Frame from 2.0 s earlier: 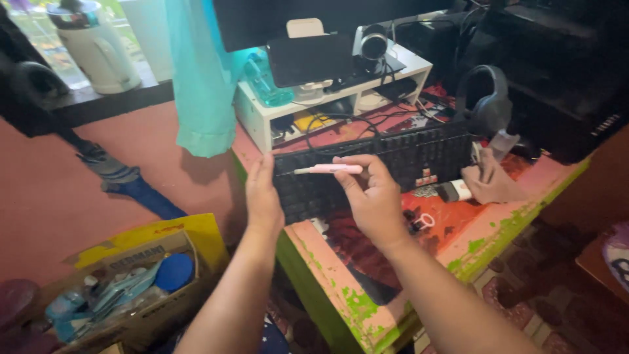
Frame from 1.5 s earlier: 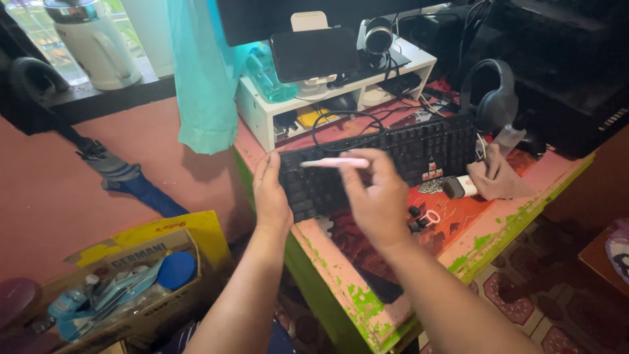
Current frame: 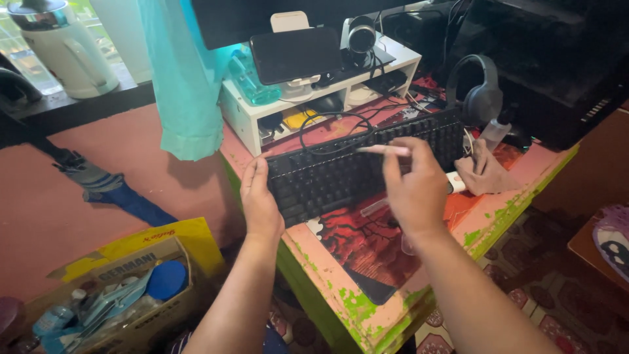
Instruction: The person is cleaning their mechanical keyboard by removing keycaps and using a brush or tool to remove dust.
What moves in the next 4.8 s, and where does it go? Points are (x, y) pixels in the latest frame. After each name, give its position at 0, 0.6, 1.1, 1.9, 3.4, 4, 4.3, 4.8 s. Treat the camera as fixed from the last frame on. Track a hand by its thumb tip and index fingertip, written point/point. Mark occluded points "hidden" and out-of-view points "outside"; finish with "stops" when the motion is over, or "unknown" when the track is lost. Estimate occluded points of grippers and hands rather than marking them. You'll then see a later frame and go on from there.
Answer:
small pink cleaning brush: (384, 149) (399, 146) (374, 149) (385, 143) (421, 128) (442, 122) (452, 121) (478, 129)
right hand: (387, 150)/(395, 143) (410, 149)/(418, 139) (385, 150)/(392, 140) (397, 139)/(409, 123) (428, 129)/(438, 119) (448, 122)/(456, 108) (461, 120)/(469, 106) (499, 127)/(501, 122)

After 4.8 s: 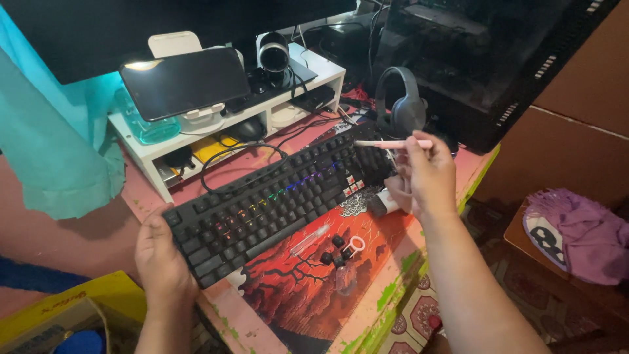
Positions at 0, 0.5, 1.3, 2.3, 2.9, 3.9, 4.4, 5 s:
small pink cleaning brush: (393, 144) (372, 161) (324, 190) (201, 201) (139, 248) (313, 206) (217, 203) (278, 119)
left hand: (154, 218)/(169, 209) (157, 232)/(175, 228) (197, 219)/(182, 214) (101, 215)/(100, 213) (68, 241)/(71, 252) (186, 233)/(179, 251) (171, 234)/(180, 237) (167, 235)/(191, 223)
right hand: (412, 141)/(414, 135) (404, 163)/(396, 162) (361, 188)/(349, 199) (240, 189)/(233, 202) (185, 227)/(179, 243) (334, 204)/(331, 206) (236, 200)/(235, 197) (295, 121)/(293, 119)

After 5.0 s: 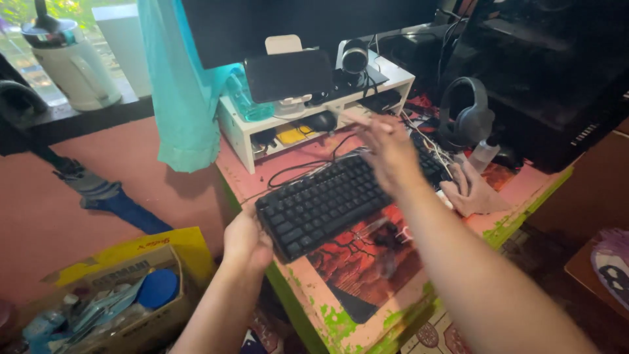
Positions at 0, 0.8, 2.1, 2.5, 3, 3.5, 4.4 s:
black mechanical keyboard: (354, 191) (359, 179) (359, 175) (359, 175) (360, 174) (360, 183) (358, 183)
small pink cleaning brush: (360, 119) (384, 182) (295, 180) (287, 183) (301, 179) (364, 166) (458, 156)
left hand: (251, 204)/(269, 197) (254, 171)/(267, 166) (256, 174)/(257, 163) (257, 173)/(257, 163) (260, 176)/(258, 165) (259, 175)/(258, 169) (255, 174)/(254, 170)
right hand: (375, 122)/(372, 120) (396, 189)/(402, 178) (301, 185)/(308, 170) (291, 191)/(299, 178) (306, 182)/(316, 171) (371, 169)/(382, 162) (462, 159)/(471, 157)

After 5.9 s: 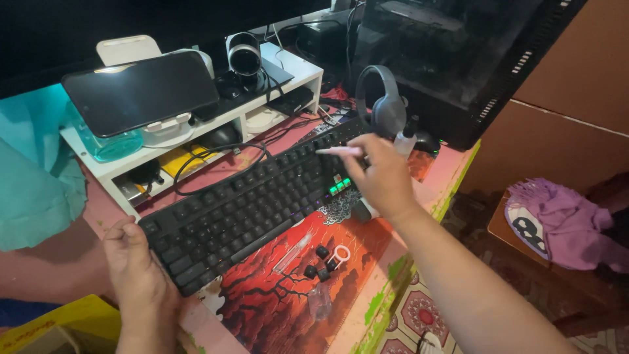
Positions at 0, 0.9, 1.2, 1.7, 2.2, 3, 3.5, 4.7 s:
small pink cleaning brush: (340, 151) (351, 212) (336, 216) (296, 243) (312, 229) (289, 228) (282, 244) (352, 196)
left hand: (129, 228)/(130, 220) (128, 227)/(131, 224) (134, 226)/(134, 225) (134, 228)/(130, 224) (138, 229)/(129, 224) (139, 229)/(128, 224) (138, 228)/(128, 224) (143, 231)/(159, 233)
right hand: (346, 156)/(354, 146) (349, 216)/(354, 209) (347, 220)/(350, 208) (316, 252)/(315, 240) (327, 236)/(329, 223) (300, 235)/(303, 226) (279, 249)/(290, 248) (372, 200)/(368, 200)

